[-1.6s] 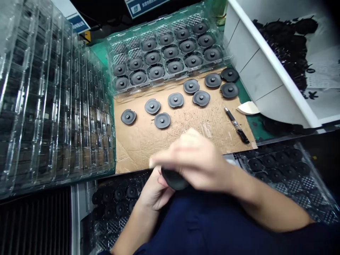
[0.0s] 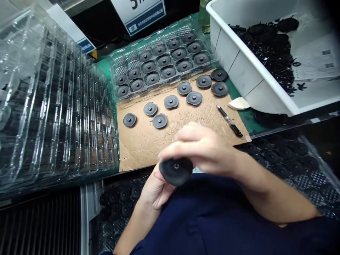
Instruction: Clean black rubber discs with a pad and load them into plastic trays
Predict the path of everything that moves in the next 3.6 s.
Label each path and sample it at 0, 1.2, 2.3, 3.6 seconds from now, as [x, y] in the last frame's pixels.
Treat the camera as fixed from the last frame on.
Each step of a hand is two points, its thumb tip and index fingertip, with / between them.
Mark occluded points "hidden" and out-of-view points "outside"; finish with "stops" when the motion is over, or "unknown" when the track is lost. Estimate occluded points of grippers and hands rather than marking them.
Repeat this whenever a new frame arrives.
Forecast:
black rubber disc: [176, 169] hidden [161, 159] [168, 155]
white triangular pad: hidden [146, 157] [164, 168] [168, 142]
right hand: [175, 154]/[161, 161] [165, 150]/[149, 157] [164, 164]/[154, 165] [179, 150]/[167, 141]

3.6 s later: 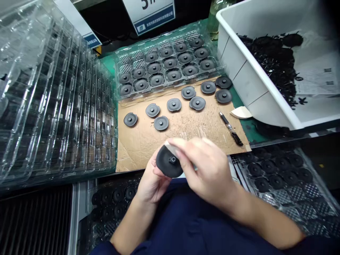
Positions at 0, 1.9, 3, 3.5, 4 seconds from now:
black rubber disc: [171, 161] [167, 163] [157, 163] [165, 177] [167, 167]
white triangular pad: [172, 149] [157, 141] [169, 170] [179, 141] [148, 164]
left hand: [166, 166]/[170, 145] [158, 165]/[171, 152] [155, 172]/[160, 146] [148, 167]/[177, 158] [169, 162]/[176, 158]
right hand: [183, 158]/[171, 148] [165, 143]/[152, 145] [169, 168]/[159, 167] [182, 139]/[174, 138] [173, 161]/[154, 168]

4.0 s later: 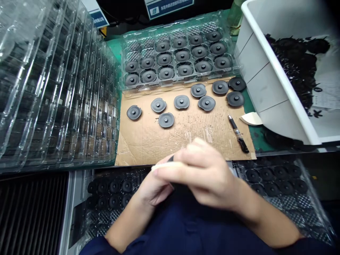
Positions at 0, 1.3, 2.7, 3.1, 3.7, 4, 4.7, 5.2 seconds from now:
black rubber disc: [174, 170] [160, 152] [172, 181] [166, 160] [167, 153] [164, 153] [158, 162] [172, 167]
white triangular pad: [157, 168] [152, 171] [145, 169] [190, 154] [163, 153] [175, 147] [189, 145] [192, 140]
left hand: [178, 167]/[184, 161] [159, 161]/[165, 142] [170, 163]/[181, 154] [151, 164]/[165, 141] [161, 158]/[161, 139] [157, 161]/[157, 138] [143, 173]/[151, 143] [159, 168]/[170, 146]
right hand: [186, 168]/[162, 172] [165, 166]/[152, 162] [178, 159]/[156, 160] [192, 151]/[187, 149] [184, 157]/[166, 154] [183, 145]/[172, 142] [191, 145]/[186, 139] [186, 180]/[177, 178]

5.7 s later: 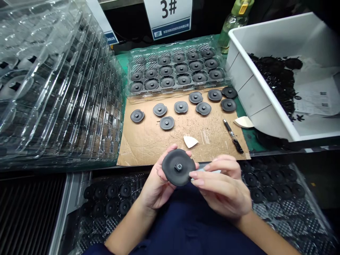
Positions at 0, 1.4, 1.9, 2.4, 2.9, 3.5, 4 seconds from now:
black rubber disc: [178, 168] hidden hidden [309, 154] [270, 178] [185, 196] [136, 231]
left hand: [163, 167]/[177, 147] [207, 164]/[207, 160] [217, 163]/[218, 163] [258, 205]/[262, 200] [242, 163]/[243, 168] [181, 197]/[180, 176] outside/[136, 204]
right hand: [198, 178]/[193, 185] [279, 130]/[289, 126] [281, 130]/[286, 127] [305, 146]/[306, 143] [269, 182]/[258, 162] [186, 200]/[173, 183] [146, 229]/[120, 217]

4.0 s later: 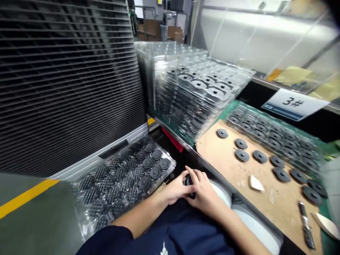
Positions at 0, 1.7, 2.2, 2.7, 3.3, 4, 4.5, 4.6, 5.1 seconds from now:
white triangular pad: [256, 183] [256, 183] [256, 183] [256, 183] [250, 173] [276, 165] [268, 152] [277, 161] [283, 164]
black rubber disc: outside outside outside [270, 206] [238, 158] [252, 166] [257, 173] [256, 169] [255, 174]
right hand: [189, 194]/[184, 168] outside outside [276, 188]/[257, 184] [254, 171]/[248, 166] [280, 161]/[271, 155] [287, 157]/[274, 152] [282, 162]/[272, 156] [301, 169]/[291, 160]

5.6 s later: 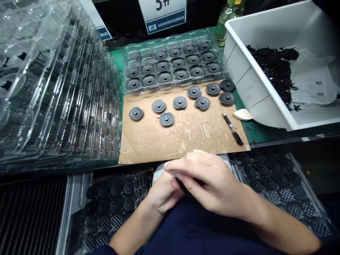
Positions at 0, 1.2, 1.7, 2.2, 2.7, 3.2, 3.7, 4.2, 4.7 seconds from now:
white triangular pad: [172, 170] [220, 143] [182, 147] [166, 135] [191, 130] [168, 163] [192, 140] [174, 147] [152, 153]
black rubber disc: hidden [183, 153] [181, 153] [173, 142] [167, 137] [167, 143] [167, 152] [177, 152] [172, 160]
right hand: [176, 173]/[161, 172] [212, 144]/[203, 133] [188, 142]/[172, 150] [180, 132]/[166, 134] [187, 132]/[180, 126] [174, 155]/[161, 154] [193, 139]/[186, 136] [185, 143]/[168, 146] [176, 142]/[160, 147]

